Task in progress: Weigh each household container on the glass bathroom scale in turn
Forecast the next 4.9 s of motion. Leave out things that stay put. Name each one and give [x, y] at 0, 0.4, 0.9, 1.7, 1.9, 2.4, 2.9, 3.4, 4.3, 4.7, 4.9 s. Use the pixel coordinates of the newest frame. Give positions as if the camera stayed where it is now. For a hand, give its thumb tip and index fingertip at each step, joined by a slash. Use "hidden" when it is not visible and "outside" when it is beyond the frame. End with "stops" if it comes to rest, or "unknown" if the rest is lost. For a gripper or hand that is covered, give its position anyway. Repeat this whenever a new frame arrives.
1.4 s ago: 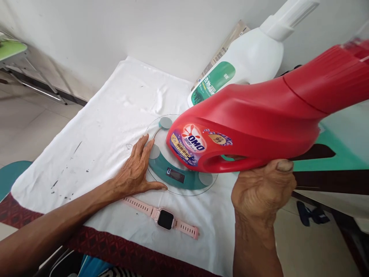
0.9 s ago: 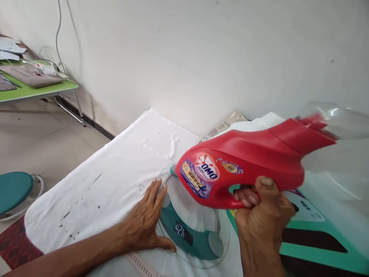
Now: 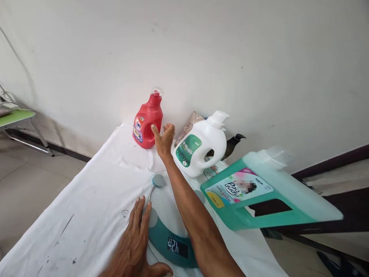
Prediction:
white jug with green label: [201, 146] [202, 148] [201, 145] [225, 177] [222, 176] [216, 171] [216, 171] [218, 176] [156, 131] [140, 126] [138, 125]
left hand: [166, 270]/[149, 204] [163, 264]/[151, 206] [169, 273]/[151, 204] outside/[154, 204] [170, 276]/[154, 204] [170, 273]/[157, 205] [170, 273]/[158, 205] [169, 271]/[157, 205] outside/[151, 203] [163, 257]/[150, 205] [166, 270]/[149, 205]
right hand: [158, 123]/[165, 125] [206, 142]/[223, 144] [204, 139]/[210, 143] [241, 208]/[248, 227] [255, 226]/[250, 214] [250, 241]/[242, 256] [237, 237]/[238, 257] [258, 241]/[249, 222] [162, 126]/[173, 138] [142, 118]/[146, 122] [144, 124]/[152, 126]

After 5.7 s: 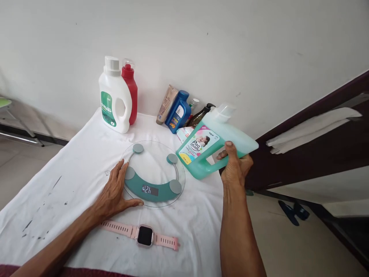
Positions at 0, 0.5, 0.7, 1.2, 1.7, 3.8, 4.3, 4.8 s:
translucent green detergent bottle: [212, 144] [223, 141] [211, 139] [179, 138] [185, 135] hidden [149, 98] [149, 98]
left hand: [142, 200]/[129, 162] [143, 203]/[129, 161] [143, 204]/[130, 160] [143, 205]/[130, 160] [143, 204]/[132, 161] [137, 189]/[130, 165] [144, 202]/[130, 161] [145, 202]/[130, 160]
right hand: [227, 140]/[230, 149] [236, 139]/[237, 151] [227, 138]/[231, 155] [188, 136]/[197, 153] [208, 171]/[200, 179] unknown

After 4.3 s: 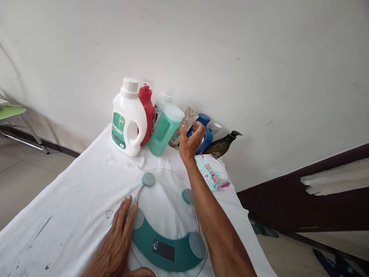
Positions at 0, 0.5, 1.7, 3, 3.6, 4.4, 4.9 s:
beige cosmetic tube: [184, 123] [180, 131] [205, 204] [206, 178] [202, 190] [157, 134] [157, 135]
left hand: [150, 269]/[137, 205] [152, 271]/[138, 204] outside/[139, 207] outside/[141, 207] outside/[137, 207] [147, 268]/[136, 206] [147, 261]/[138, 207]
right hand: [184, 125]/[192, 122] [185, 114]/[188, 112] [209, 197]/[212, 192] [219, 234]/[216, 239] [176, 211]/[185, 205] [149, 143]/[154, 142] [204, 171]/[224, 166]

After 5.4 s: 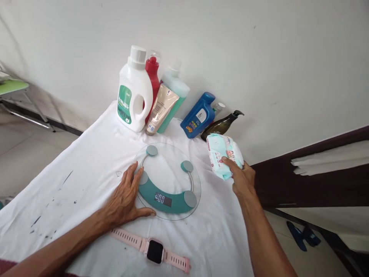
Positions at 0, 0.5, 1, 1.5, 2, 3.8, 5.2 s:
pack of wet wipes: [194, 157] [169, 172] [173, 173] [173, 173] [169, 173] [120, 127] [120, 127]
blue motor oil bottle: [198, 116] [198, 116] [198, 116] [198, 116] [198, 116] [201, 120] [185, 151]
left hand: [154, 210]/[145, 166] [155, 212]/[145, 165] [155, 212]/[146, 165] [155, 212]/[146, 166] [154, 213]/[139, 174] [155, 208]/[141, 171] [152, 209]/[140, 171]

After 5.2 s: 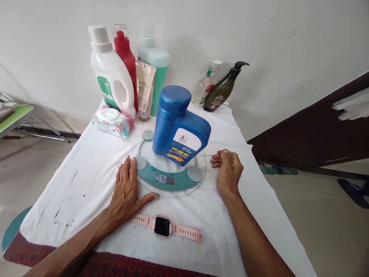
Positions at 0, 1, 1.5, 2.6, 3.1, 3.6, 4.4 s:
blue motor oil bottle: [180, 129] [180, 130] [125, 124] [98, 118] stops
small clear bottle with white cap: [206, 85] [206, 85] [206, 85] [206, 85] [204, 83] [196, 96] [171, 135]
left hand: [156, 192]/[135, 158] [155, 195]/[133, 161] [158, 223]/[146, 217] [147, 186]/[128, 157] [152, 188]/[134, 157] [152, 187]/[132, 157] [157, 195]/[131, 157]
right hand: [225, 148]/[218, 154] [171, 142]/[188, 133] [110, 136]/[128, 124] [202, 95]/[222, 90] [199, 66]/[209, 64] unknown

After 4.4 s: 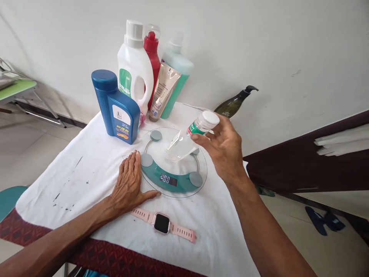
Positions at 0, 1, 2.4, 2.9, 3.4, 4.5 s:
small clear bottle with white cap: [190, 137] [189, 137] [159, 102] [155, 105] stops
dark olive pump bottle: [232, 105] [232, 105] [232, 105] [232, 105] [228, 108] [189, 140]
right hand: [195, 133]/[204, 119] [222, 159]/[221, 159] [144, 94]/[161, 85] [215, 97]/[241, 93] [229, 95]/[236, 97] [219, 138]/[213, 134]

